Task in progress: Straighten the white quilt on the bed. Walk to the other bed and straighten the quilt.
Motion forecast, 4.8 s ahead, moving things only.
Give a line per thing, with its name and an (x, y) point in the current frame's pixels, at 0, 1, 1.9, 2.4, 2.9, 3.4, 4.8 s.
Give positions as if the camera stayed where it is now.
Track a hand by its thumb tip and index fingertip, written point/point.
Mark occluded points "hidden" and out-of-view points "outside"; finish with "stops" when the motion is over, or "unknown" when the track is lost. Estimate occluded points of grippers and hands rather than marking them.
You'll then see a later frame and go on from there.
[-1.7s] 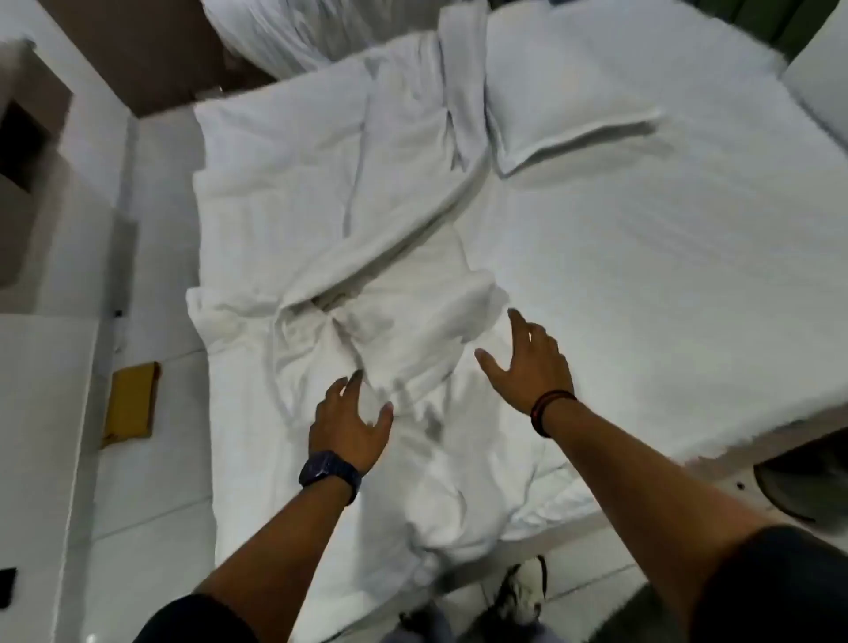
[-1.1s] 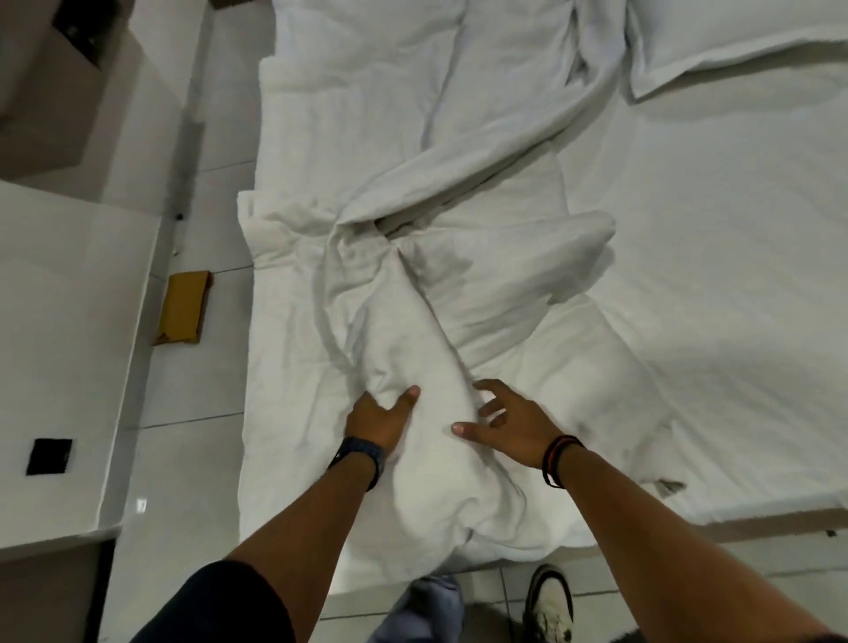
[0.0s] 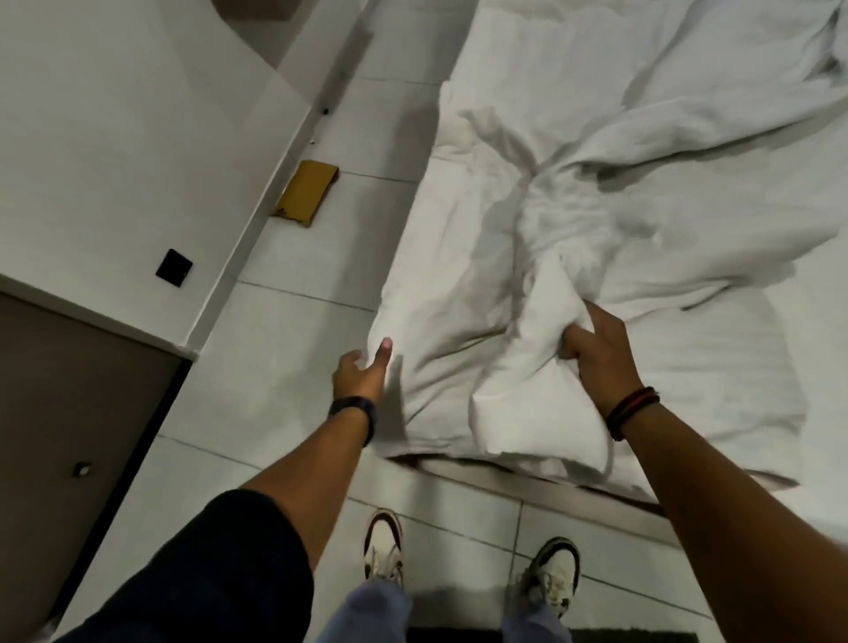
white quilt: (610, 172) (552, 268) (592, 279) (583, 282) (574, 269) (615, 70) (615, 70)
left hand: (391, 339)/(369, 359) (367, 405)/(347, 394) (365, 395)/(363, 397) (415, 400)/(385, 397) (413, 401)/(379, 389) outside outside
right hand: (560, 346)/(574, 345) (551, 409)/(595, 404) (830, 523)/(835, 558) (684, 447)/(712, 436) (652, 442)/(687, 414) outside outside

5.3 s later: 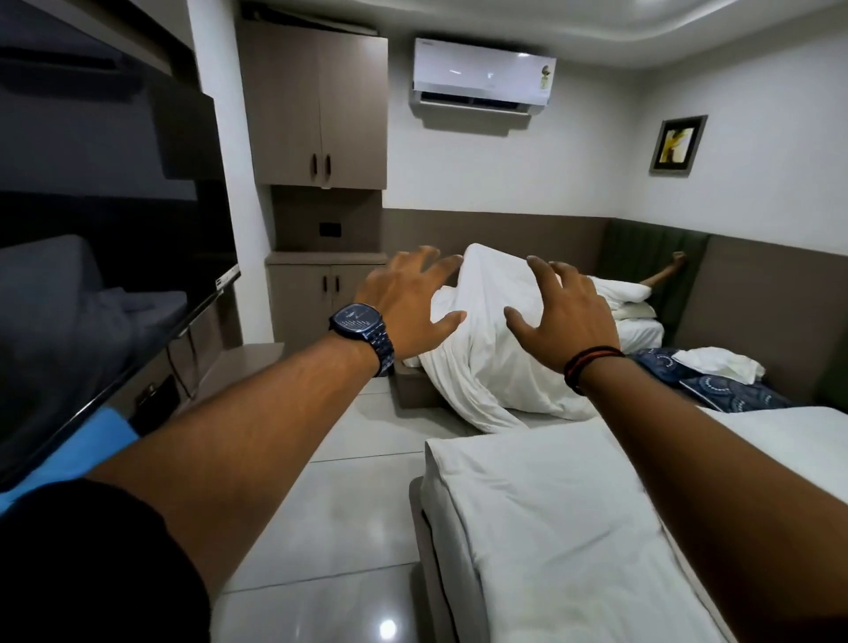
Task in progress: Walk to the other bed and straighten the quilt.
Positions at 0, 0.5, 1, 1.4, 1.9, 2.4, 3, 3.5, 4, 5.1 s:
white quilt: (583, 544) (583, 544) (583, 544) (583, 544) (583, 544) (583, 544) (583, 544) (583, 544) (640, 583) (602, 594)
left hand: (461, 314)/(456, 257) (415, 248)/(412, 213) (455, 252)/(459, 227) (494, 257)/(501, 235) (543, 285)/(557, 268) (587, 311)/(606, 300) (702, 360)/(726, 355) (695, 431)/(738, 432) (671, 416)/(673, 427) (584, 441)/(599, 446)
right hand: (509, 308)/(534, 259) (447, 247)/(461, 218) (475, 250)/(491, 231) (517, 255)/(534, 238) (564, 291)/(584, 281) (607, 327)/(630, 320) (707, 374)/(735, 373) (666, 453)/(673, 473) (649, 398)/(649, 412) (413, 420)/(415, 426)

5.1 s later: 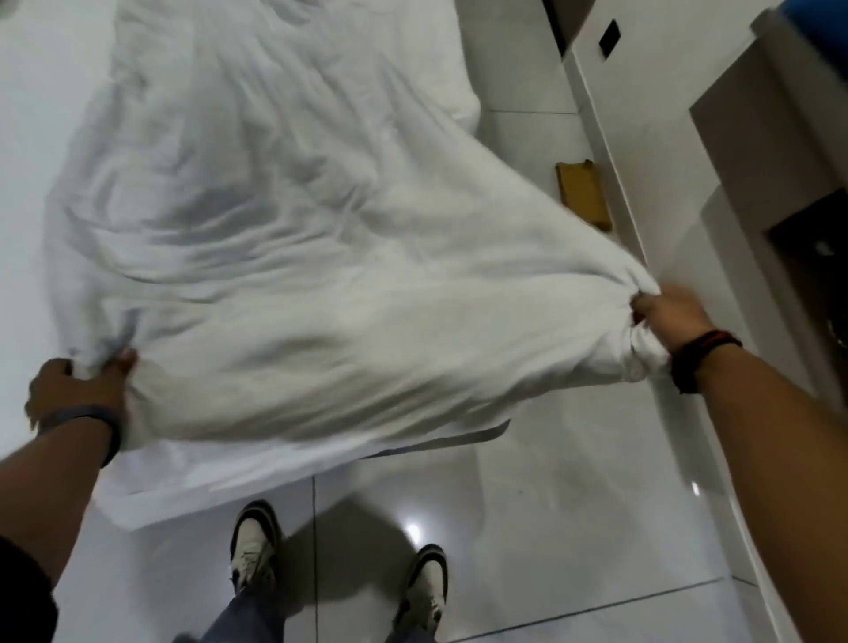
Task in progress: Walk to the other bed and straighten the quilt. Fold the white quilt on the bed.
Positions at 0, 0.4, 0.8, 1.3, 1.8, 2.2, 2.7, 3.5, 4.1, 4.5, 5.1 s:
white quilt: (292, 186) (276, 210) (293, 234) (300, 96) (300, 96) (300, 96) (300, 96) (300, 96) (300, 96) (315, 14) outside
right hand: (632, 301)/(620, 292) (530, 410)/(523, 410) unknown

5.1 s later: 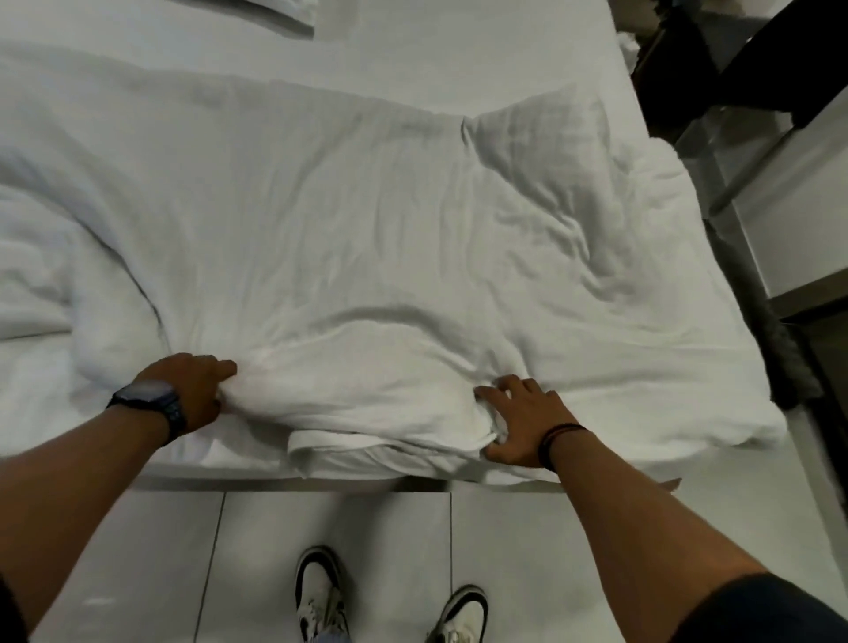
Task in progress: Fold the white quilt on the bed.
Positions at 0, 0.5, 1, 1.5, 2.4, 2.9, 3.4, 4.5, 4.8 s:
white quilt: (318, 278) (404, 242) (404, 242) (519, 218) (396, 206) (274, 206) (182, 213) (47, 231) (82, 249)
left hand: (217, 399)/(231, 380) (486, 266)/(455, 243) (504, 149)/(500, 89) (480, 116)/(456, 114) (332, 83)/(317, 87) (203, 102)/(195, 102) (72, 132)/(46, 91) outside outside
right hand: (483, 453)/(477, 391) (590, 273)/(599, 260) (612, 153)/(634, 107) (648, 146)/(667, 141) (504, 124)/(512, 123) (395, 122)/(402, 114) (258, 126)/(285, 113) (48, 195)/(123, 186) (85, 358)/(89, 288)

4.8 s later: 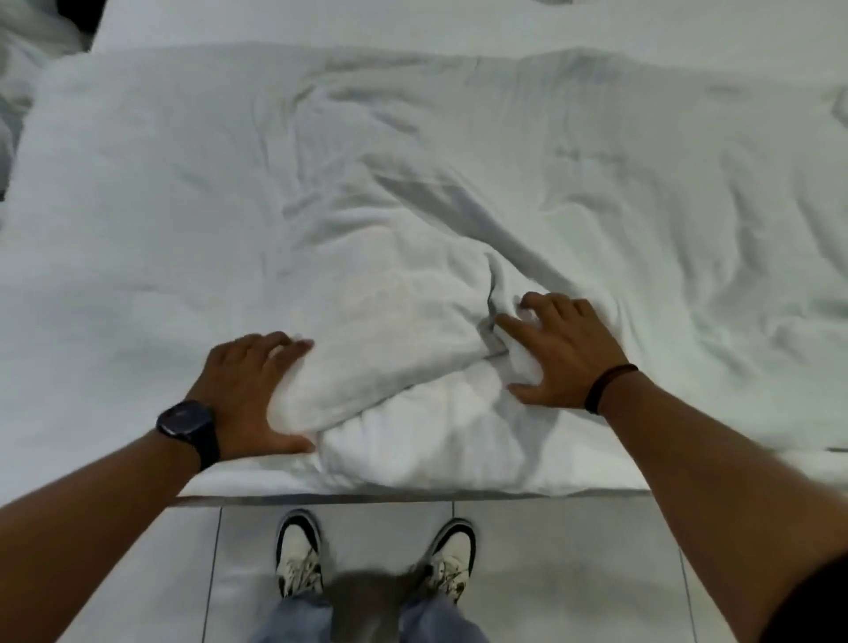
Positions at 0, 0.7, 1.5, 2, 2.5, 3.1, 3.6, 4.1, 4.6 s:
white quilt: (464, 272) (451, 266) (400, 242) (400, 242) (400, 242) (400, 242) (238, 248) (184, 234) (136, 230)
left hand: (311, 450)/(303, 349) (148, 478)/(152, 393) (105, 255)/(117, 217) (103, 129)/(131, 82) (183, 156)/(230, 116) (137, 180)/(193, 140) (80, 97)/(90, 69) (58, 79)/(107, 95) (52, 89)/(96, 98)
right hand: (515, 388)/(503, 315) (521, 449)/(510, 395) (249, 273)/(279, 237) (176, 183)/(232, 157) (226, 257)/(303, 257) (109, 386)/(147, 433) outside/(27, 479) outside outside

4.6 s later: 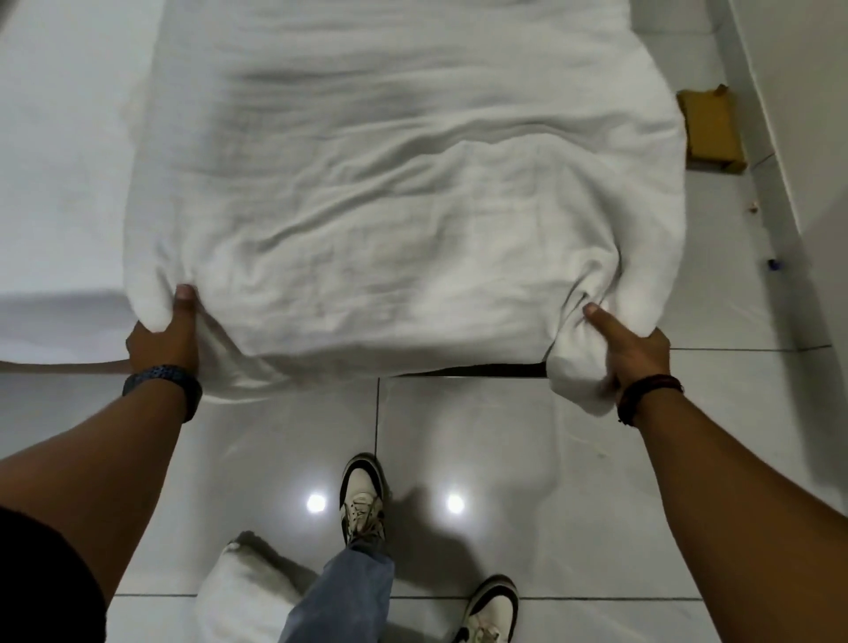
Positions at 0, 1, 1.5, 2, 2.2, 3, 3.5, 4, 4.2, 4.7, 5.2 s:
white quilt: (411, 133) (418, 49) outside outside outside outside outside outside hidden outside outside
left hand: (180, 283)/(165, 311) (24, 354)/(16, 418) unknown
right hand: (586, 303)/(603, 309) (693, 386)/(698, 396) unknown

